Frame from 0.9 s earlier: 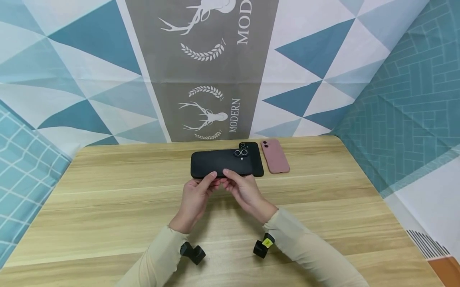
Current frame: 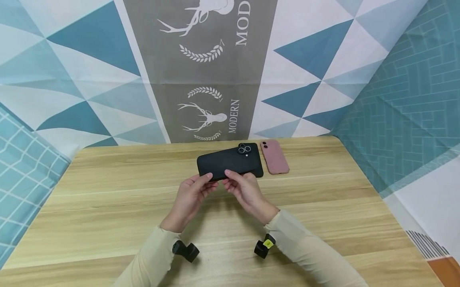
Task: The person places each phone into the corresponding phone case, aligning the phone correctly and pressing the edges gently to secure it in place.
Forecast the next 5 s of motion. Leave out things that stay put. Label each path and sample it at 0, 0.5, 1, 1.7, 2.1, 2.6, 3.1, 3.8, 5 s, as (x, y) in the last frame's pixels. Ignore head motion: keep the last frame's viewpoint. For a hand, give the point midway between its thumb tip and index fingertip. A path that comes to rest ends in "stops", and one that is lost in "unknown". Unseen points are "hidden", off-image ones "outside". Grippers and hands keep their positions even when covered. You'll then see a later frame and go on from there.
phone in black case: (228, 163) (229, 163) (229, 164) (230, 164) (228, 162) (227, 164) (228, 172) (222, 174) (219, 170)
left hand: (208, 178) (208, 179) (212, 180) (212, 183) (212, 181) (215, 185) (206, 179) (207, 183) (204, 177)
right hand: (222, 176) (224, 175) (215, 181) (216, 182) (222, 175) (226, 172) (232, 176) (228, 176) (225, 172)

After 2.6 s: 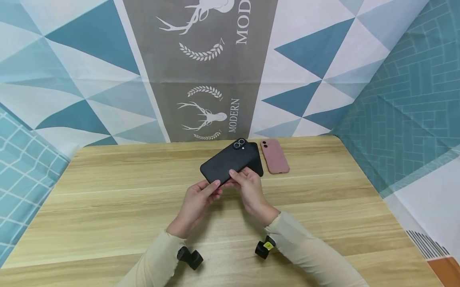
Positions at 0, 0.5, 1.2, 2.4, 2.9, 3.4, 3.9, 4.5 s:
phone in black case: (227, 163) (228, 171) (222, 174) (219, 170) (218, 167) (217, 165) stops
left hand: (215, 185) (206, 179) (207, 182) (204, 176) (203, 173) (203, 172) (203, 169) (203, 167)
right hand: (226, 171) (232, 176) (228, 175) (225, 172) (223, 169) (223, 166) stops

